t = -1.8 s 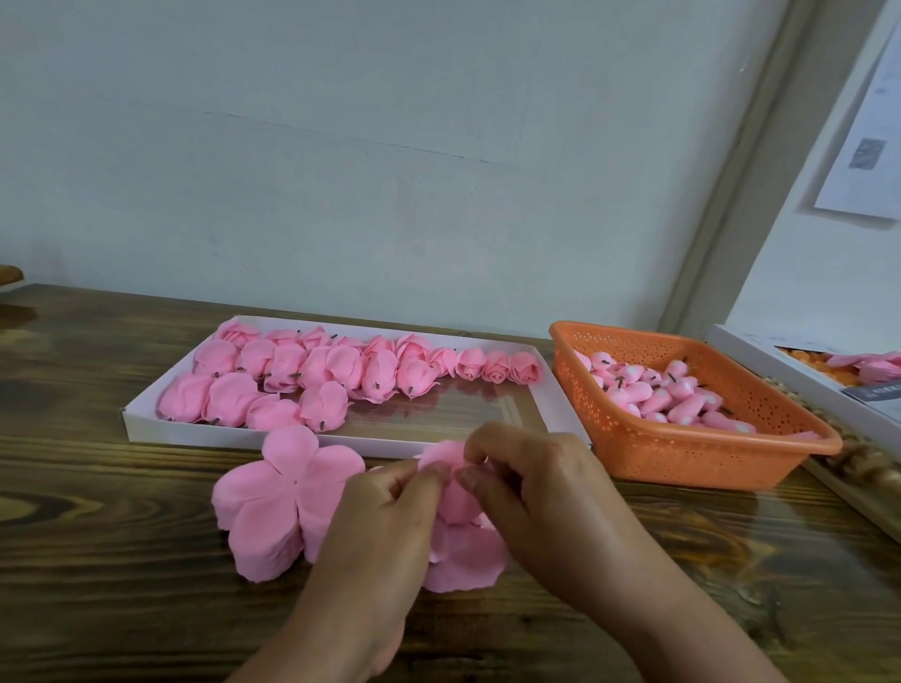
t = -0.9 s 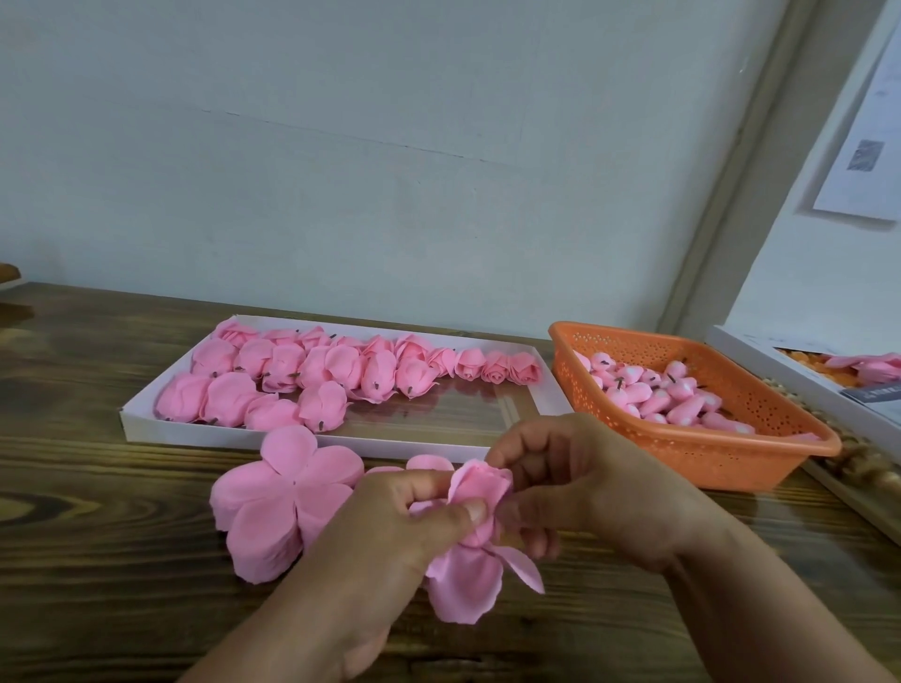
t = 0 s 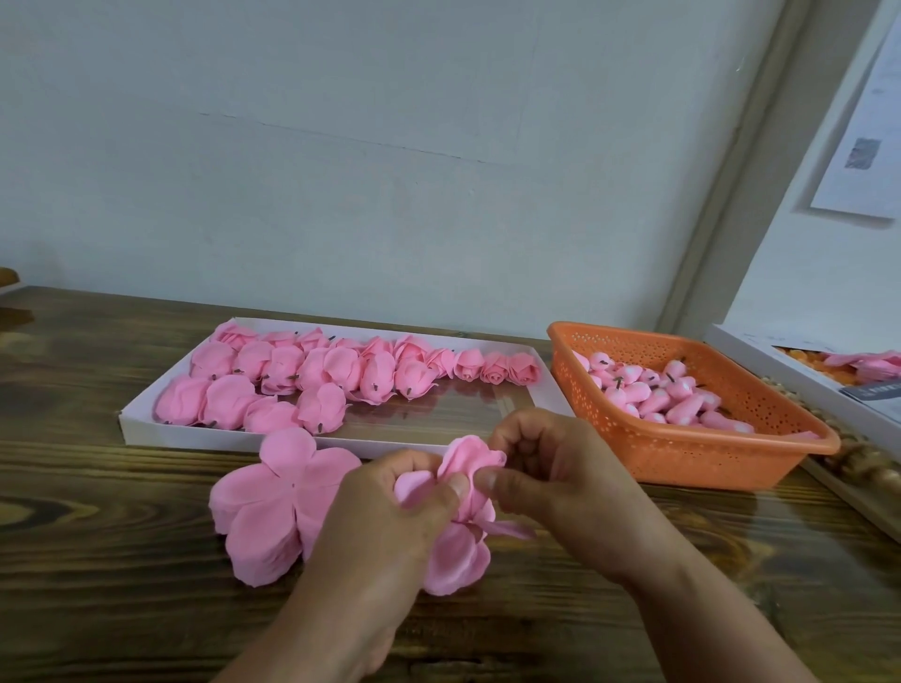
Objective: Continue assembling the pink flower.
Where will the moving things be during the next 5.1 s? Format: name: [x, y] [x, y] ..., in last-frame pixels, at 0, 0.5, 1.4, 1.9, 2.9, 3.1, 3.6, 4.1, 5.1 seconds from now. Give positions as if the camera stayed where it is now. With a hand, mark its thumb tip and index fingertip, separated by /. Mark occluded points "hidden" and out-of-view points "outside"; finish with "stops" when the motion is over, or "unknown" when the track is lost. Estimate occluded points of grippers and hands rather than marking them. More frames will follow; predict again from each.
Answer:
pink foam rose: [466, 496] [465, 500] [452, 505] [460, 508] [456, 509] [458, 511] [453, 519] [454, 519] [466, 519]
left hand: [462, 473]/[477, 479] [469, 484]/[459, 464] [430, 466]/[471, 510] [425, 418]/[491, 460] [437, 479]/[450, 523] [444, 481]/[462, 500] [434, 441]/[474, 510] [424, 411]/[503, 496] [471, 516]/[485, 509]
right hand: [471, 478]/[483, 477] [470, 468]/[471, 479] [483, 476]/[450, 493] [469, 474]/[442, 486] [479, 491]/[471, 490] [483, 490]/[472, 491] [468, 493]/[446, 504] [460, 489]/[451, 492] [458, 479]/[471, 486]

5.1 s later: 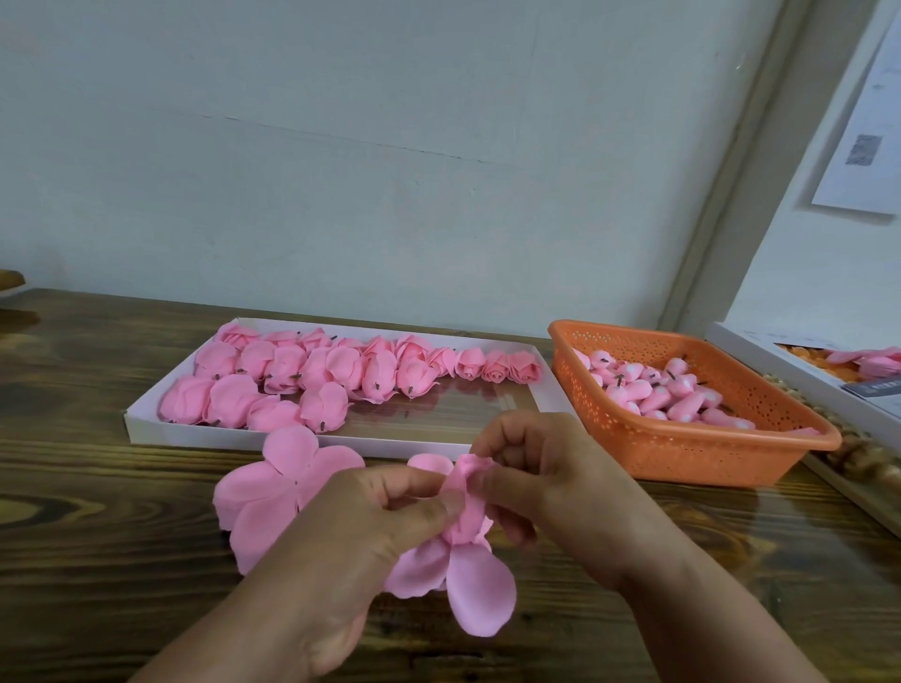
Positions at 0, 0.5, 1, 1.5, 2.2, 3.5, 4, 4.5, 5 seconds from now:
pink foam rose: [466, 514] [465, 502] [466, 504] [454, 516] [458, 506] [458, 496] [467, 482] [468, 474] [467, 469]
left hand: [471, 512]/[485, 505] [434, 492]/[456, 482] [423, 556]/[454, 513] [455, 500]/[459, 489] [446, 491]/[456, 490] [465, 455]/[460, 452] [501, 520]/[499, 459] [475, 478]/[439, 433] [470, 472]/[484, 425]
right hand: [458, 475]/[470, 482] [484, 459]/[488, 468] [477, 473]/[485, 487] [466, 480]/[472, 493] [464, 476]/[475, 493] [461, 449]/[461, 461] [476, 440]/[483, 452] [472, 443]/[476, 454] [475, 440]/[475, 457]

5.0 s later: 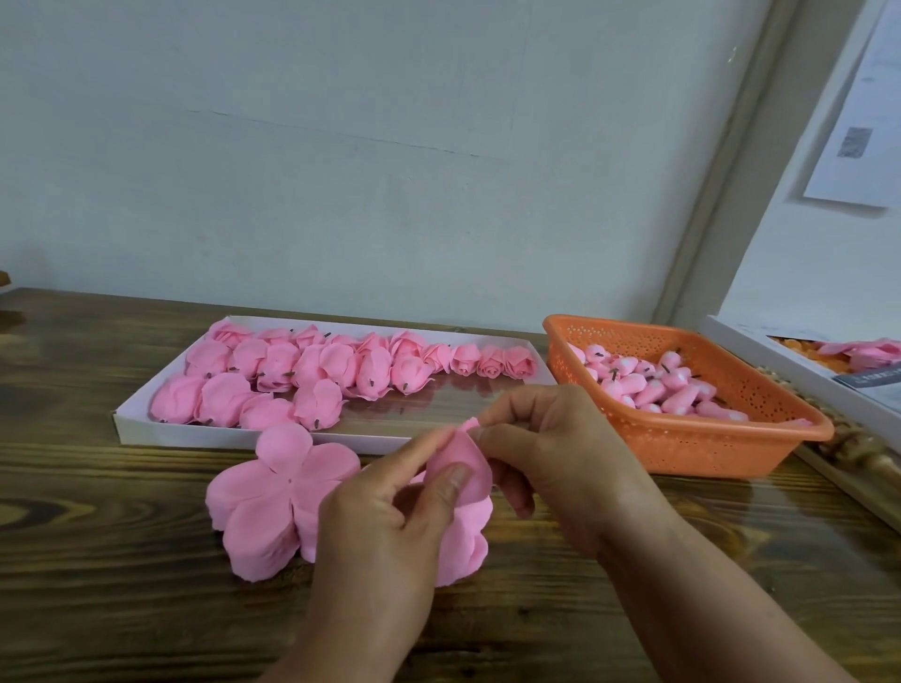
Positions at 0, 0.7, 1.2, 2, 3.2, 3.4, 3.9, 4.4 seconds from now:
pink foam rose: [463, 465] [449, 462] [444, 453] [451, 453] [448, 446] [447, 446] [468, 465] [466, 464]
left hand: [466, 467]/[480, 420] [444, 475]/[475, 450] [440, 464]/[468, 443] [438, 471]/[472, 439] [449, 458]/[457, 412] [442, 459]/[456, 413] [463, 490]/[487, 442] [455, 481]/[496, 465]
right hand: [470, 435]/[470, 452] [487, 457]/[469, 415] [426, 496]/[453, 439] [441, 488]/[463, 464] [448, 460]/[451, 462] [446, 454]/[454, 461] [481, 466]/[484, 435] [480, 451]/[513, 445]

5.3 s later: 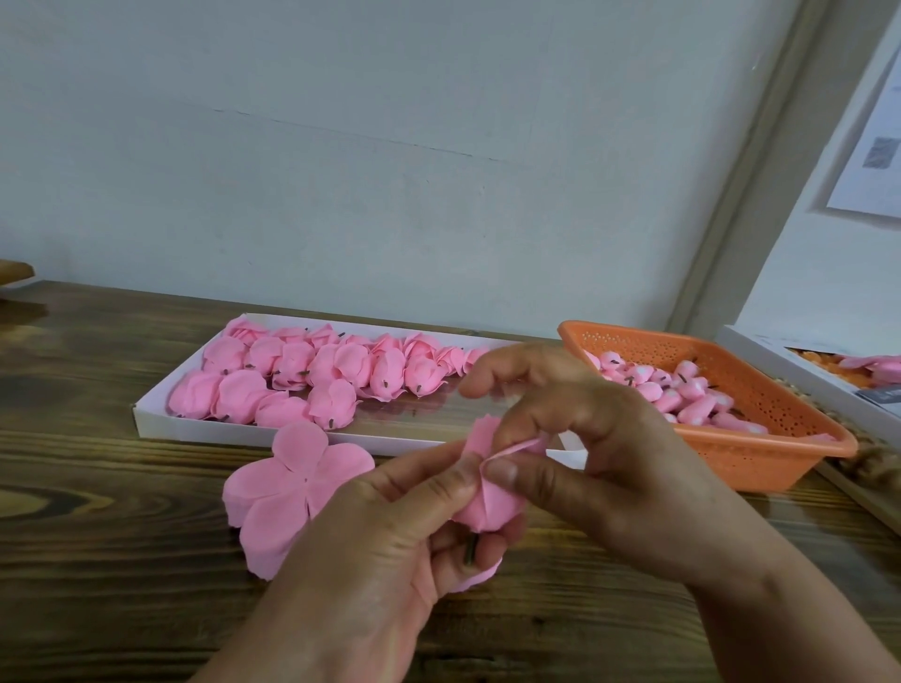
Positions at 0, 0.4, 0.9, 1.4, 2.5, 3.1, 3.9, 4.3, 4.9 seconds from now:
pink foam rose: [491, 479] [488, 479] [488, 456] [490, 455] [464, 443] [452, 449] [458, 548] [437, 469] [452, 471]
left hand: [492, 497]/[521, 472] [488, 481]/[511, 477] [488, 512]/[512, 473] [528, 588]/[507, 447] [521, 478]/[512, 446] [466, 483]/[483, 428] unknown
right hand: [481, 465]/[478, 474] [470, 453]/[480, 459] [519, 503]/[523, 485] [471, 464]/[518, 471] [425, 478]/[458, 466] [444, 445]/[452, 381] [455, 525]/[460, 491] [431, 508]/[449, 481] [447, 504]/[436, 494]

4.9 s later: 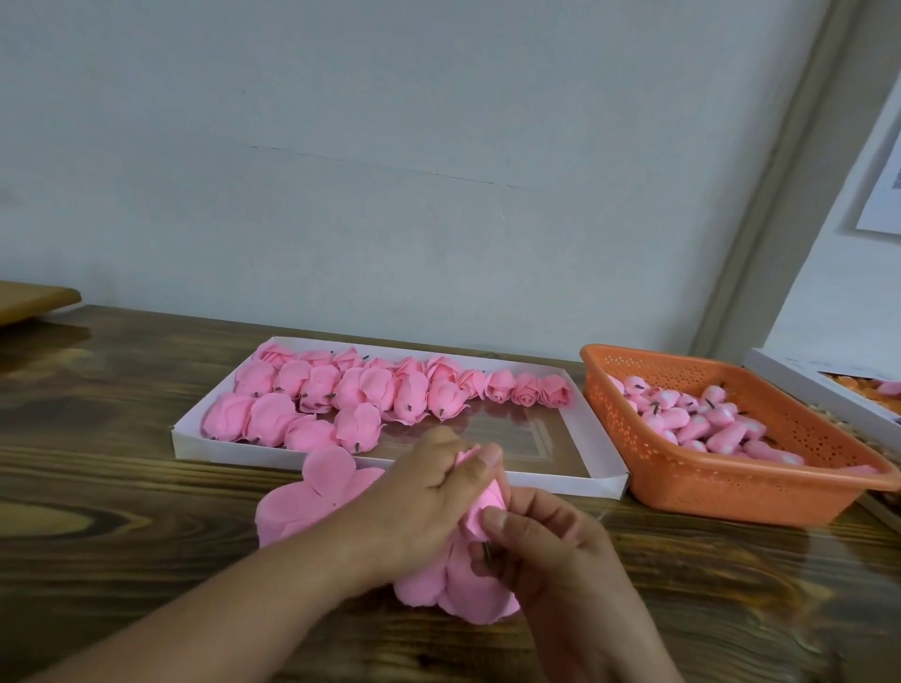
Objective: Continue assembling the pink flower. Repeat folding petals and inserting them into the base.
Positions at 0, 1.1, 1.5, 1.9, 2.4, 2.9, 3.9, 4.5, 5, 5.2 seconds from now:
pink foam rose: [481, 501] [397, 436] [392, 436] [394, 442] [389, 445] [390, 445] [389, 443] [391, 435] stops
pink bud core with stem: hidden hidden hidden hidden hidden hidden hidden [740, 344] [695, 349] [677, 359]
left hand: [499, 438]/[511, 481] [421, 416]/[414, 424] [411, 414]/[401, 424] [415, 418]/[408, 427] [409, 424]/[407, 429] [405, 423]/[408, 430] [408, 409]/[406, 418] [436, 512]/[446, 496] [440, 491]/[430, 495] [441, 493]/[426, 504]
right hand: [477, 535]/[465, 524] [534, 468]/[550, 439] [535, 475]/[548, 450] [536, 477]/[548, 454] [532, 478]/[545, 459] [629, 388]/[633, 372] [761, 451]/[764, 449] [739, 330]/[758, 349] [688, 334]/[712, 356] [675, 344]/[698, 370]

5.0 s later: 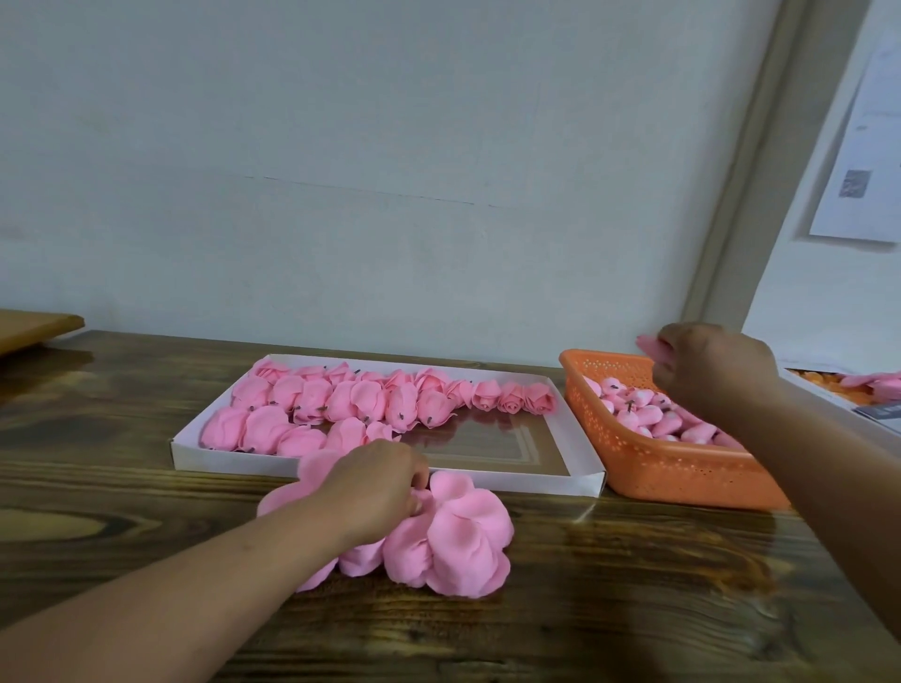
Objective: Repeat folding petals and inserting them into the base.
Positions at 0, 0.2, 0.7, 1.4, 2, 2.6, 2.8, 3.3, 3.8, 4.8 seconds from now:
pink bud core with stem: [655, 348] [639, 357] [597, 382] [572, 400] [512, 443] [530, 424] [530, 430] [529, 365] [533, 405] [516, 410]
pink five-petal sheet: [445, 517] [444, 517] [444, 513] [451, 516] [471, 521] [487, 503] [494, 478] [477, 396] [453, 413] [470, 432]
left hand: [427, 486]/[418, 491] [428, 488]/[414, 498] [408, 465]/[411, 482] [420, 491]/[432, 497] [449, 506]/[448, 481] [468, 460]/[522, 394] [470, 423]/[507, 357] [408, 389]/[520, 418] [441, 409]/[455, 411] [459, 424]/[476, 424]
right hand: [647, 334]/[671, 354] [636, 344]/[658, 367] [588, 369]/[597, 385] [563, 408]/[564, 405] [497, 456]/[502, 451] [526, 436]/[499, 427] [534, 427]/[501, 429] [517, 373]/[525, 375] [519, 421]/[517, 406] [506, 420]/[504, 407]

